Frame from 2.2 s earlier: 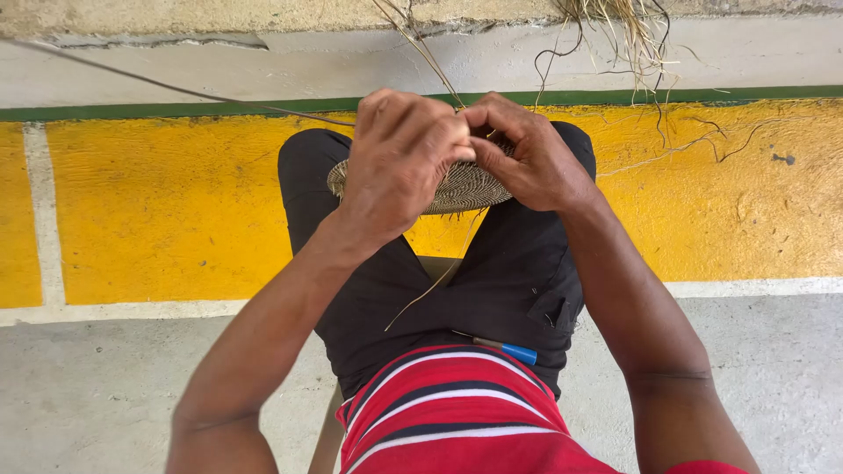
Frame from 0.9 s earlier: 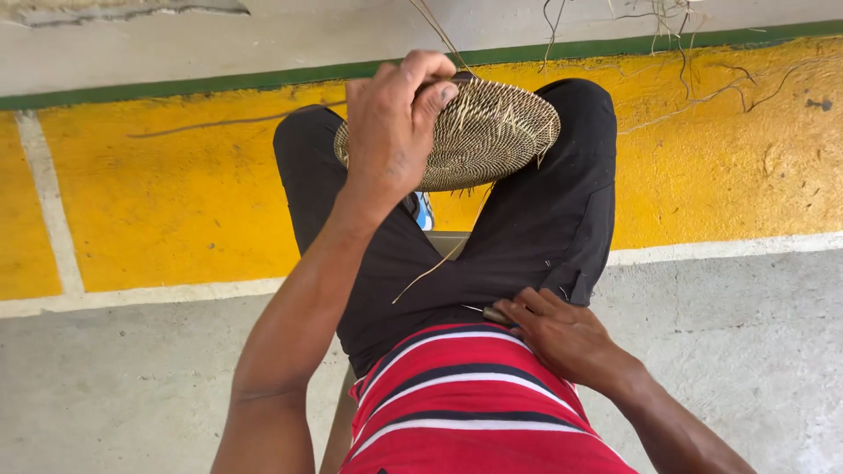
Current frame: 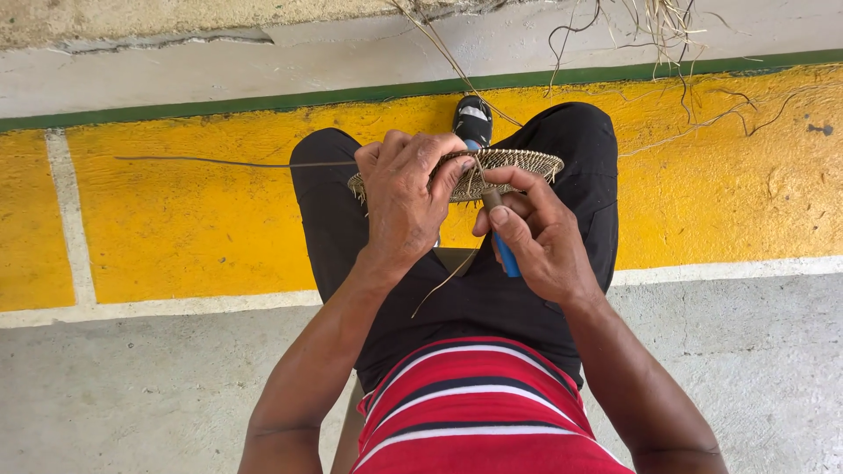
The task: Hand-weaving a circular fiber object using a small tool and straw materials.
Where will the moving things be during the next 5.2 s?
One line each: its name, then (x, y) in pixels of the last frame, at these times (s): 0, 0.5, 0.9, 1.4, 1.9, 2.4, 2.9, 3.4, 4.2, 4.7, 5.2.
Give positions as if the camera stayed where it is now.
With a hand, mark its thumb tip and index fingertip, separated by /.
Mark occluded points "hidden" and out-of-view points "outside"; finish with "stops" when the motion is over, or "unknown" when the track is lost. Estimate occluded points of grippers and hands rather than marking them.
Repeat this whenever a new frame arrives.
round woven fiber mat: (457, 176) (458, 174) (463, 168) (431, 213) (425, 192) stops
blue-handled awl: (501, 230) (503, 231) (465, 222) (413, 85) (415, 54) stops
small wooden-handled knife: hidden hidden hidden hidden hidden (541, 257) (524, 267) (529, 267) (547, 273) (483, 200) (496, 168)
thin straw strand: (444, 280) (444, 280) (444, 280) (444, 280) (454, 291) (513, 233) (499, 252) (458, 297) (395, 287) hidden hidden
left hand: (471, 162)/(464, 148) (472, 172)/(465, 161) (430, 149)/(420, 141) (404, 118)/(397, 114) (499, 263)/(475, 247) (491, 272)/(480, 277) (491, 279)/(475, 289) (484, 261)/(458, 275) (441, 218)/(438, 231) (450, 200)/(441, 196) (426, 194)/(419, 184)
right hand: (494, 212)/(490, 176) (509, 203)/(487, 178) (598, 172)/(568, 163) (487, 0)/(492, 1) unknown

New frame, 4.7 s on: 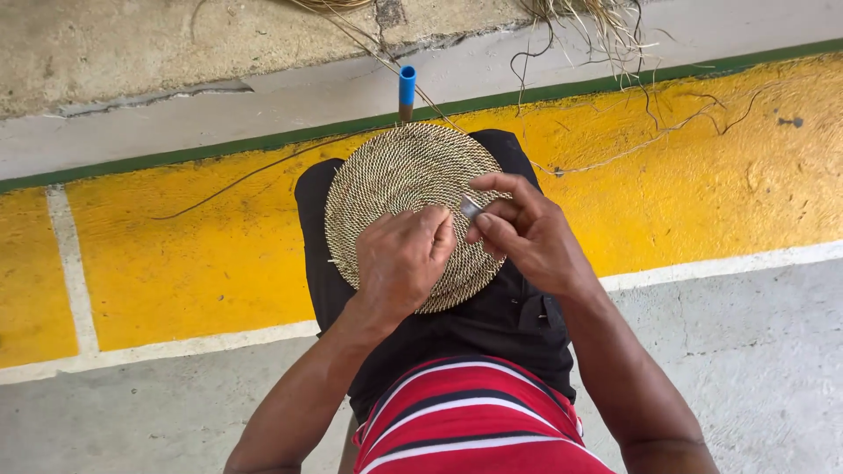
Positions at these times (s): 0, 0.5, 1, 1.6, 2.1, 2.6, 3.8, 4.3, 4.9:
round woven fiber mat: (416, 215) (416, 215) (416, 215) (416, 215) (416, 215) (416, 215) (416, 215) (416, 215) (453, 197)
small wooden-handled knife: (485, 219) (497, 189) (469, 199) (481, 211) (480, 214) (489, 216) outside outside outside
thin straw strand: hidden hidden hidden (403, 306) (392, 312) (381, 313) (350, 254) (478, 186) (731, 127)
left hand: (451, 219)/(443, 216) (429, 216)/(422, 207) (433, 220)/(425, 213) (454, 228)/(452, 236) (455, 236)/(454, 245) (447, 244)/(447, 252) (401, 197)/(408, 200) (477, 207)/(481, 186) (418, 110)/(414, 114)
right hand: (483, 218)/(475, 189) (497, 190)/(492, 160) (471, 201)/(469, 181) (489, 213)/(483, 194) (492, 218)/(485, 202) (508, 216)/(496, 202) outside/(435, 0) (507, 201)/(504, 214) (667, 183)/(670, 172)

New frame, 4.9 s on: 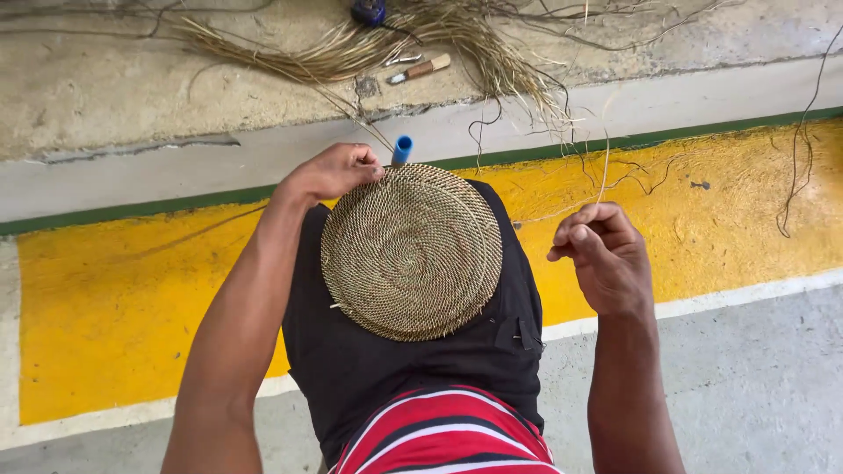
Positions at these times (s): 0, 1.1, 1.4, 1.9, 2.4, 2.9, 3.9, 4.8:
round woven fiber mat: (411, 252) (377, 239) (367, 213) (376, 230) (384, 225) (390, 232) (391, 238) (390, 256)
blue-handled awl: (400, 153) (474, 286) (451, 344) (449, 365) stops
thin straw strand: (605, 171) (494, 204) (442, 283) (511, 257) (521, 228) (482, 227) (426, 224) (481, 296)
left hand: (381, 173)/(378, 177) (429, 214)/(425, 211) (397, 169)/(388, 176) (400, 193)/(394, 187) (405, 178)/(407, 175) (411, 187)/(411, 186) (415, 209)/(408, 205) (409, 254)/(400, 236)
right hand: (582, 230)/(583, 221) (478, 253)/(474, 252) (455, 351)/(454, 347) (469, 210)/(486, 205) (542, 208)/(536, 205) (494, 229)/(488, 225) (438, 227)/(446, 225) (442, 244)/(438, 232)

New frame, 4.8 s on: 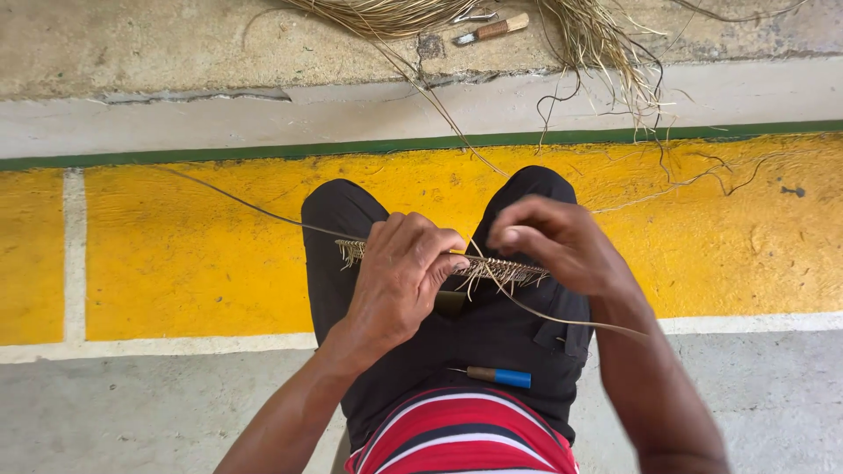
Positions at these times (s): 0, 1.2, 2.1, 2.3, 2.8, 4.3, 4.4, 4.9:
round woven fiber mat: (445, 263) (458, 252) (435, 248) (435, 248) (438, 250) (438, 256) (438, 252) (434, 245)
thin straw strand: (540, 313) (548, 150) (535, 202) (533, 201) (508, 279) (491, 211) (505, 180) (536, 155)
left hand: (468, 264)/(460, 243) (461, 250)/(482, 233) (478, 249)/(481, 212) (476, 246)/(480, 210) (454, 246)/(485, 224) (457, 241)/(469, 223) (461, 232)/(472, 218) (460, 222)/(480, 206)
right hand: (502, 249)/(499, 234) (652, 13)/(614, 10) (487, 246)/(500, 247) (484, 249)/(497, 246) (499, 251)/(500, 238) (520, 116)/(517, 124) (551, 119)/(544, 126) (567, 235)/(569, 224)

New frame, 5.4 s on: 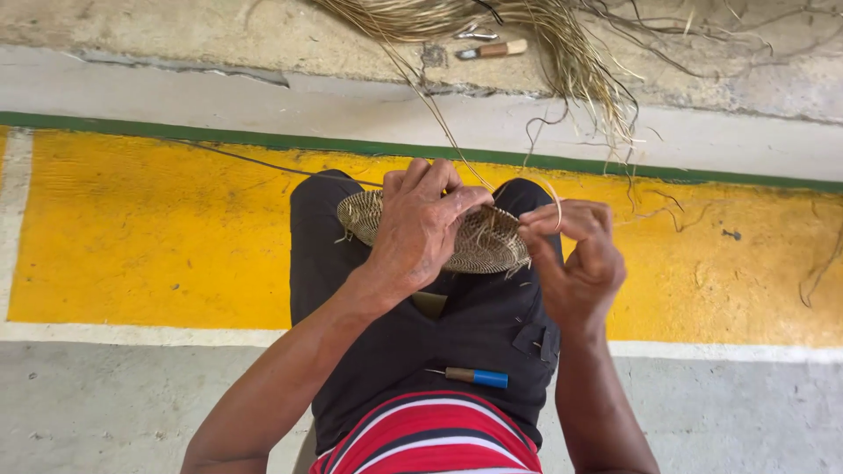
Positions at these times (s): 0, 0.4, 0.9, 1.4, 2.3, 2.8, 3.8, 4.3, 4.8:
thin straw strand: (549, 188) (527, 199) (509, 243) (485, 196) (495, 187) (530, 227) (512, 204) (515, 204) (499, 226)
left hand: (463, 213)/(490, 197) (464, 217)/(493, 199) (464, 219)/(495, 203) (465, 236)/(497, 225) (470, 226)/(490, 215) (470, 217)/(489, 202) (461, 217)/(486, 195) (463, 215)/(488, 196) (466, 219)/(489, 202)
right hand: (520, 230)/(537, 227) (490, 226)/(505, 231) (499, 225)/(506, 208) (490, 175)/(492, 179) (497, 93)/(509, 129) (574, 260)/(567, 243) (488, 221)/(491, 219) (490, 227)/(497, 228) (494, 227)/(495, 214)

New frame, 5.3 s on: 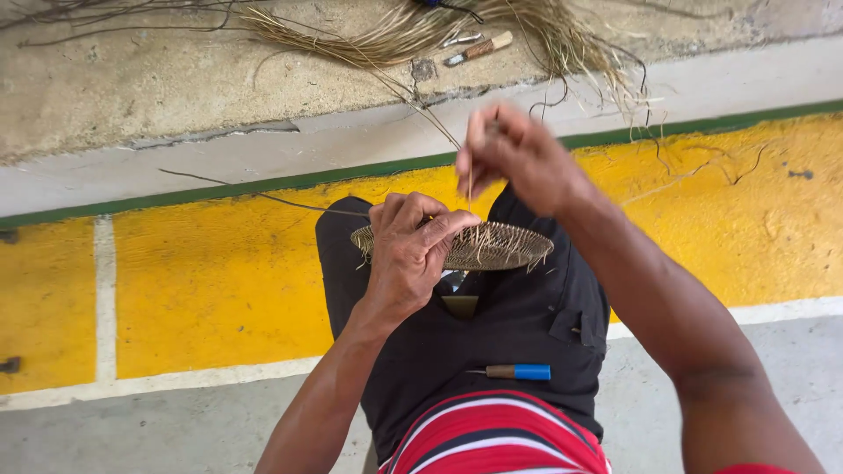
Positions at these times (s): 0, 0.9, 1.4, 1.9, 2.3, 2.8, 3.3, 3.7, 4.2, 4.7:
thin straw strand: (469, 184) (480, 190) (481, 200) (468, 194) (461, 185) (483, 175) (516, 189) (510, 197) (508, 209) (477, 220)
left hand: (459, 234)/(476, 222) (440, 227)/(460, 202) (443, 226)/(461, 201) (449, 229)/(467, 208) (452, 228)/(468, 213) (437, 209)/(453, 192) (456, 211)/(480, 189) (457, 218)/(480, 192) (455, 225)/(481, 198) (457, 235)/(483, 218)
right hand: (472, 140)/(471, 151) (485, 239)/(491, 209) (468, 229)/(473, 221) (486, 200)/(481, 192) (456, 115)/(455, 127) (525, 138)/(521, 138) (497, 222)/(502, 214) (482, 225)/(490, 218) (483, 224)/(493, 215) (477, 214)/(470, 213)

